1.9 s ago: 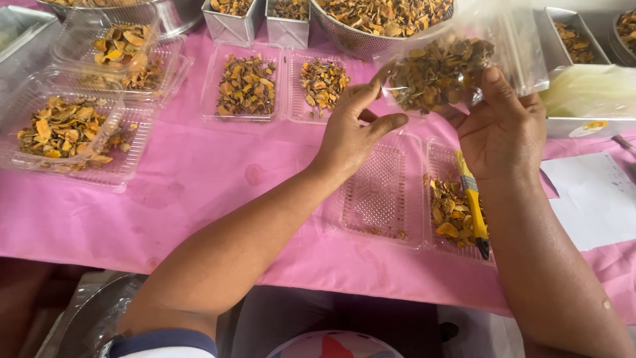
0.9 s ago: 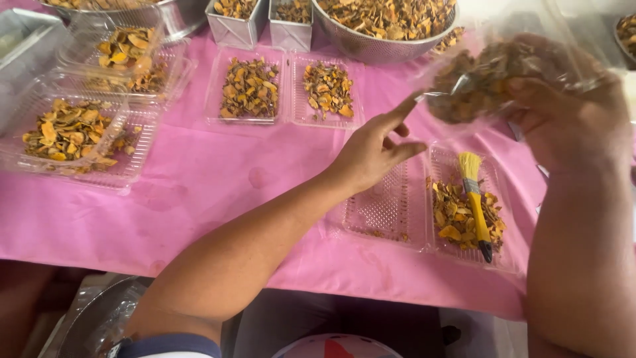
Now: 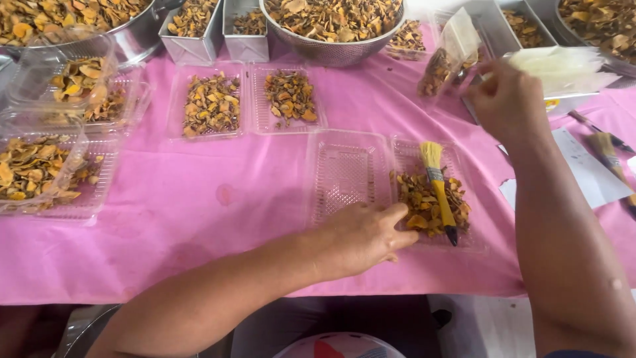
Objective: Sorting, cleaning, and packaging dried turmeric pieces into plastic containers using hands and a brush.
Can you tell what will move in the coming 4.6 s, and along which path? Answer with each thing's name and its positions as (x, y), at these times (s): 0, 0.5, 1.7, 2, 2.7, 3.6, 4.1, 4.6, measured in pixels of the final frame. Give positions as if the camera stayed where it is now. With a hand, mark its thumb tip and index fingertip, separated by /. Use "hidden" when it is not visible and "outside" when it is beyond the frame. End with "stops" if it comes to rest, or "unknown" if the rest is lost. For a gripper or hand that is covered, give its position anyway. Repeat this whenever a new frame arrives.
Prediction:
yellow paintbrush with black tip: (439, 192) (439, 192) (439, 192) (383, 184) (382, 184) (400, 153) (406, 174) (429, 149)
open clear clamshell container with turmeric: (390, 187) (348, 188) (342, 187) stops
left hand: (390, 256)/(400, 241) (348, 249)/(364, 242) (346, 241)/(355, 241) (332, 245)/(350, 237) (329, 236)/(349, 232) (333, 241)/(350, 237) stops
right hand: (473, 92)/(474, 78) (395, 185)/(384, 175) (350, 182)/(350, 175) (390, 176)/(375, 178) (409, 201)/(385, 203) (394, 152)/(391, 147) (385, 175)/(378, 169) (409, 139)/(412, 141)

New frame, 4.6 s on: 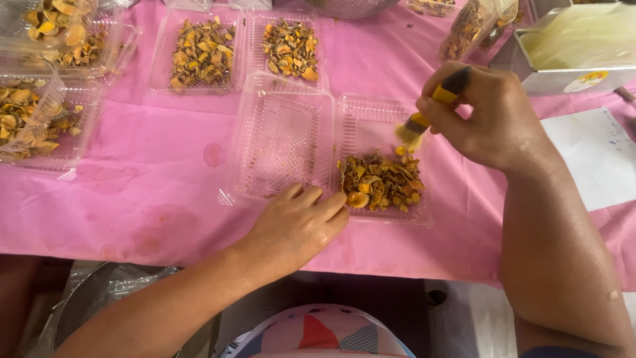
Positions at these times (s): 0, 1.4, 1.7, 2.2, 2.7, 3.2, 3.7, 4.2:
yellow paintbrush with black tip: (433, 107) (463, 84) (459, 87) (461, 76) (463, 74) (467, 68) (476, 69) (468, 73)
small oval turmeric slice: hidden hidden hidden (349, 115) (328, 131) (309, 146) stops
flat brownish turmeric slice: hidden hidden hidden hidden hidden hidden (357, 112) (313, 113)
left hand: (321, 213)/(339, 212) (352, 161)/(378, 142) (356, 140)/(360, 113) (340, 119)/(339, 93) (317, 136)/(326, 149) (372, 169)/(365, 175) (352, 123)/(352, 123) (301, 122)/(302, 120)
right hand: (420, 105)/(423, 108) (453, 68)/(454, 74) (464, 68)/(460, 68) (458, 51)/(457, 63) (455, 49)/(461, 60) (466, 42)/(466, 58) (468, 48)/(470, 59) (468, 48)/(467, 66)

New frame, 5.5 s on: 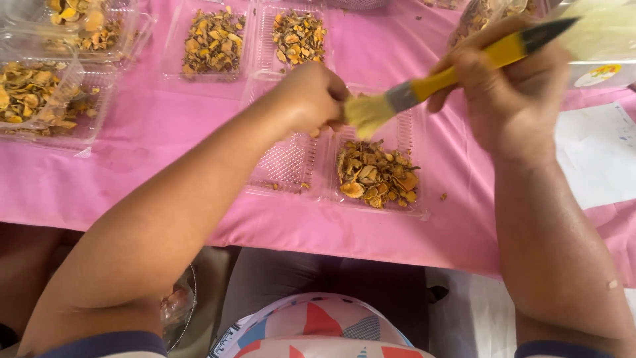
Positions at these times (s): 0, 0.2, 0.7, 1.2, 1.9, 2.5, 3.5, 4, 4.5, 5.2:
yellow paintbrush with black tip: (457, 76) (460, 54) (438, 72) (479, 48) (484, 44) (486, 42) (434, 125) (436, 96) (438, 94) (450, 97)
open clear clamshell container with turmeric: (332, 143) (332, 143) (332, 143) (332, 143) (332, 143) (248, 146) (329, 149) stops
oblong turmeric slice: (345, 109) (351, 101) (346, 113) (335, 115) (320, 117) stops
left hand: (353, 118)/(355, 119) (345, 117)/(348, 116) (340, 121)/(339, 123) (302, 128)/(319, 140) (424, 201)/(440, 210) (391, 170)/(408, 172) (286, 130)/(279, 135) (340, 164)/(343, 178) (335, 159)/(346, 171) (350, 127)/(353, 128)
right hand: (455, 49)/(453, 56) (451, 45)/(453, 50) (452, 45)/(459, 47) (493, 15)/(480, 39) (493, 12)/(484, 43) (501, 4)/(485, 45) (425, 124)/(428, 135) (427, 89)/(426, 98) (426, 88)/(428, 96) (456, 82)/(447, 81)

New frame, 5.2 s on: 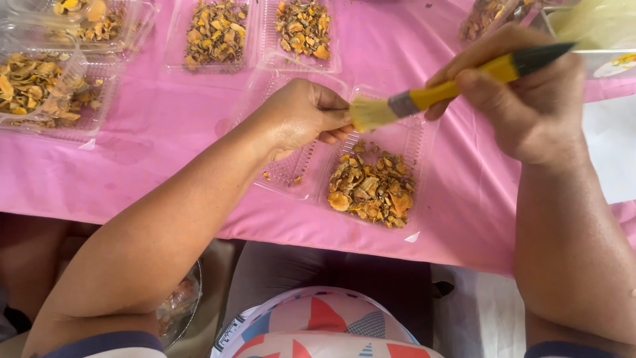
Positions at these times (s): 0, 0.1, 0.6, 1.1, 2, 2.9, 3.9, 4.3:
yellow paintbrush with black tip: (459, 86) (468, 95) (484, 52) (468, 63) (464, 63) (478, 63) (476, 57) (470, 61)
small bright orange turmeric piece: (357, 123) (355, 122) (356, 127) (343, 123) (300, 124) hidden hidden hidden
dark orange turmeric piece: hidden hidden hidden hidden hidden (376, 109) (340, 85) (305, 109)
left hand: (353, 119)/(357, 120) (349, 121)/(354, 122) (352, 126)/(354, 126) (338, 120)/(344, 117) (380, 202)/(382, 207) (370, 115)/(364, 117) (344, 88)/(326, 84) (308, 117)/(294, 119)
right hand: (465, 69)/(455, 69) (463, 75)/(452, 79) (495, 35)/(481, 46) (471, 43)/(471, 53) (467, 37)/(469, 49) (501, 38)/(484, 47) (502, 35)/(495, 43) (484, 38)/(479, 49)

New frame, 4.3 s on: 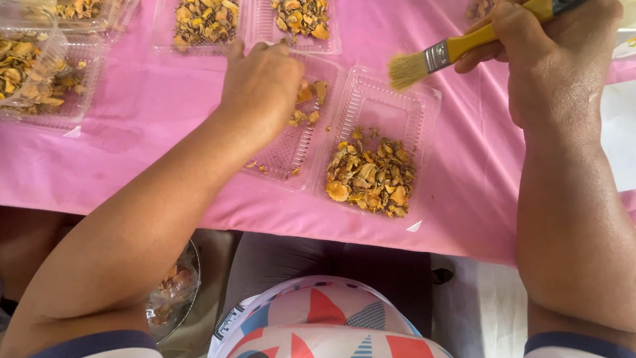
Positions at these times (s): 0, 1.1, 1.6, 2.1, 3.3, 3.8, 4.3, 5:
yellow paintbrush with black tip: (482, 37) (478, 54) (489, 20) (483, 32) (460, 93) (477, 84) (483, 32) (470, 52)
thin turmeric piece: hidden hidden hidden hidden (356, 128) (363, 117) (359, 75) hidden
left hand: (307, 100)/(292, 102) (361, 75)/(358, 75) (312, 98)/(305, 106) (331, 166)/(344, 178) (355, 128)/(360, 130) (355, 109)/(360, 111) (354, 79)/(357, 76) (261, 110)/(273, 124)
right hand: (499, 12)/(493, 24) (480, 21)/(480, 34) outside/(505, 21) outside/(464, 30) (457, 78)/(449, 75) (464, 56)/(467, 67) (511, 4)/(510, 10) (473, 26)/(481, 27)

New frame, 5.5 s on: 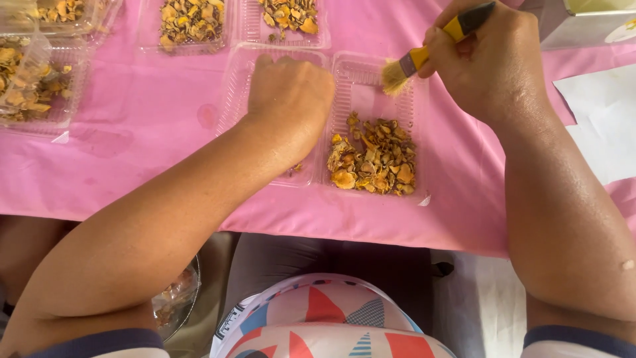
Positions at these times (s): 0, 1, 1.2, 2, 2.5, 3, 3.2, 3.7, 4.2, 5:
yellow paintbrush with black tip: (438, 47) (448, 42) (447, 43) (476, 25) (468, 50) (494, 34) (485, 24) (477, 22) (489, 7) (489, 10)
curled turmeric slice: hidden hidden hidden (361, 92) (348, 61) (359, 73) (350, 51) (362, 67) hidden hidden
left hand: (293, 105)/(305, 117) (347, 150)/(354, 164) (346, 152)/(352, 159) (367, 100)/(366, 89) (344, 65)/(344, 69) (356, 70)/(358, 74) (347, 62)/(349, 62) (363, 79)/(359, 74) (307, 100)/(287, 96) (341, 160)/(350, 161)
right hand: (445, 38)/(431, 46) (451, 29)/(441, 37) (452, 29)/(440, 43) outside (475, 17)/(480, 26) (507, 4)/(509, 11) outside/(492, 4) outside/(506, 15) outside outside/(528, 2)

